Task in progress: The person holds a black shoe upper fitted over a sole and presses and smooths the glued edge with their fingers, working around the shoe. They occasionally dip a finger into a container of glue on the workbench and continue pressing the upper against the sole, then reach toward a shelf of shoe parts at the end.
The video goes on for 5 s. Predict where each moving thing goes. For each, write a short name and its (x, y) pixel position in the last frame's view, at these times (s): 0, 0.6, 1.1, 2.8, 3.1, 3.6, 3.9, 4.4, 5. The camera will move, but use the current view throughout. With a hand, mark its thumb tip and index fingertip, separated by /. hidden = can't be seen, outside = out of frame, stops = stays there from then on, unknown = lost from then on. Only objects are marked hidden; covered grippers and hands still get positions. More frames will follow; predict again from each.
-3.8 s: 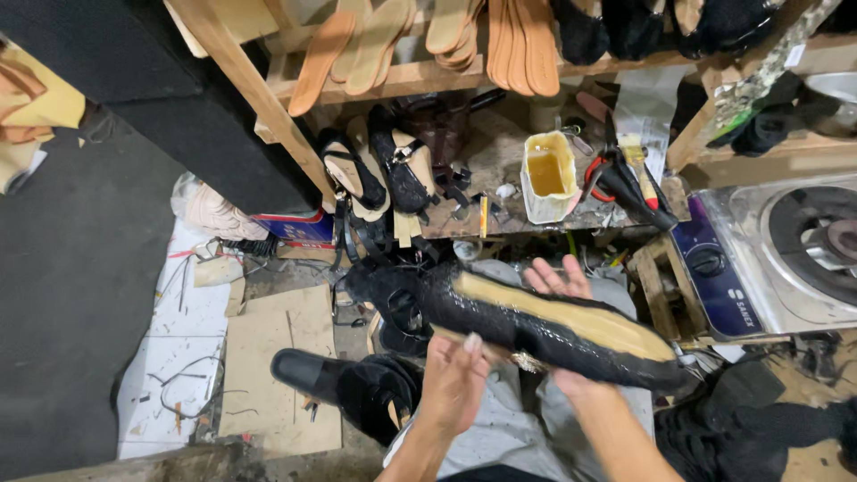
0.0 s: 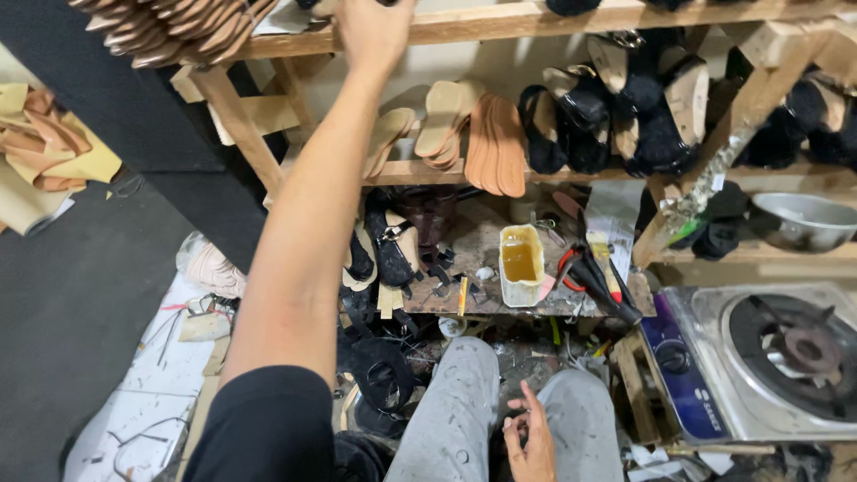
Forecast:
black lace shoe with gold buckle and tan underside: hidden outside outside (535, 37) (533, 294) (497, 385) (442, 397) (412, 422) (459, 374)
left hand: outside outside/(396, 1) outside outside (420, 275)/(457, 276) (411, 351)/(427, 315) (397, 388)/(401, 356) (376, 446)/(372, 420) (436, 405)/(423, 371)
right hand: (506, 416)/(524, 375) (493, 401)/(514, 355) (492, 399)/(515, 357) (521, 416)/(543, 377) (594, 420)/(651, 392) (545, 429)/(614, 359) (498, 403)/(515, 345) (495, 267)/(521, 271) (545, 398)/(498, 356)

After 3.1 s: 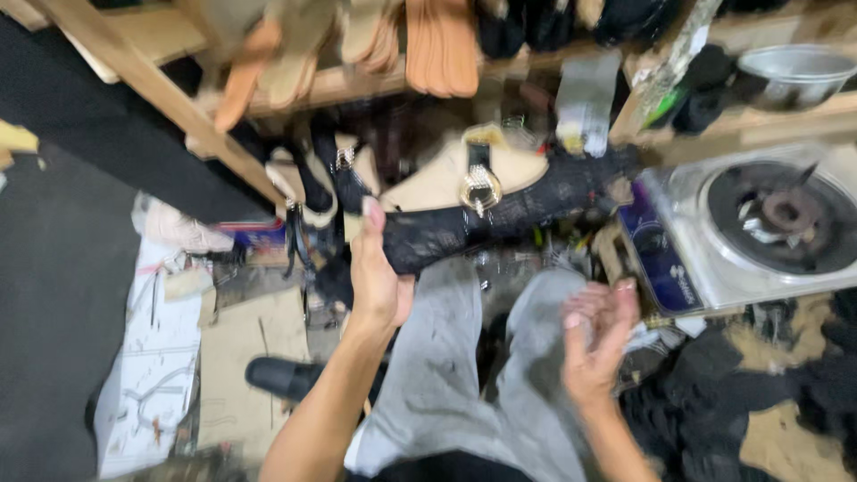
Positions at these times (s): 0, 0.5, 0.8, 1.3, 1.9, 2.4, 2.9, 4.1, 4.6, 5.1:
black lace shoe with gold buckle and tan underside: (495, 204) (467, 303) (420, 319) (398, 344) (425, 298) (453, 297) (454, 308) (450, 310) (447, 310) (442, 312)
left hand: (365, 202)/(409, 197) (368, 285)/(385, 244) (370, 320)/(372, 286) (366, 372)/(360, 349) (406, 332)/(384, 303) (437, 353)/(422, 329) (436, 361)/(425, 340) (438, 361)/(423, 334) (441, 359)/(423, 329) (441, 360)/(420, 327)
right hand: (568, 319)/(623, 284) (515, 339)/(582, 259) (472, 318)/(486, 258) (460, 179)/(489, 179) (497, 320)/(454, 279) (483, 405)/(459, 316) (492, 388)/(467, 327) (481, 401)/(460, 361) (466, 389)/(456, 342) (459, 387)/(451, 337)

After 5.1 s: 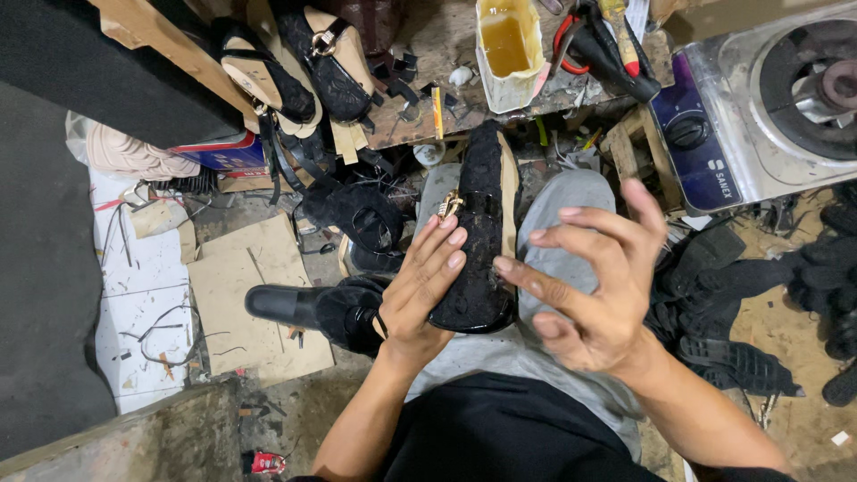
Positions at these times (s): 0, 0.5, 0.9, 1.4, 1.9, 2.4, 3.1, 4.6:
black lace shoe with gold buckle and tan underside: (482, 230) (485, 238) (489, 246) (448, 234) (404, 214) (445, 217) (470, 242) (477, 283)
left hand: (485, 285)/(465, 252) (483, 288)/(465, 249) (479, 285)/(468, 243) (430, 270)/(419, 235) (411, 257)/(375, 228) (444, 265)/(420, 239) (458, 286)/(444, 254) (469, 316)/(449, 259)
right hand: (537, 323)/(507, 262) (542, 328)/(502, 278) (534, 336)/(503, 282) (548, 54)/(534, 57) (496, 61)/(532, 70) (512, 331)/(457, 245) (569, 339)/(492, 281) (546, 358)/(491, 285)

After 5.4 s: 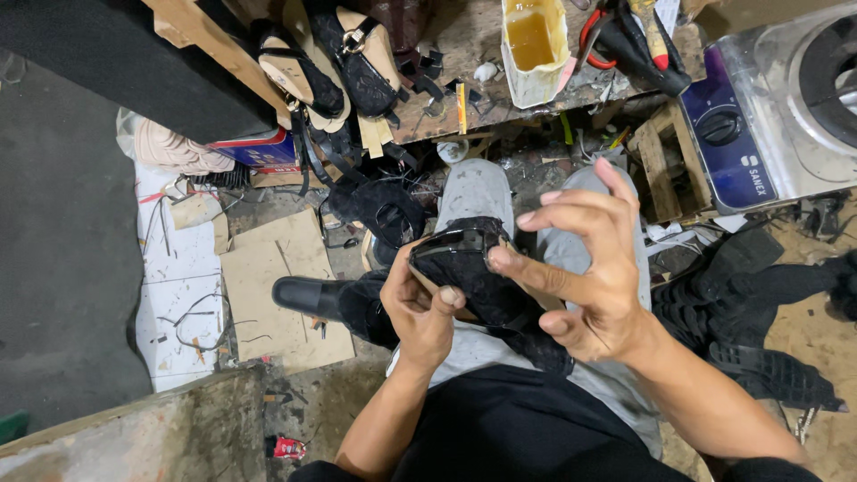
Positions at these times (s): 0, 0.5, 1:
black lace shoe with gold buckle and tan underside: (493, 292) (503, 307) (501, 319)
left hand: (455, 290)/(441, 243) (446, 271)/(447, 233) (441, 248)/(456, 233)
right hand: (544, 325)/(495, 254) (529, 312)/(493, 242) (516, 299)/(486, 232)

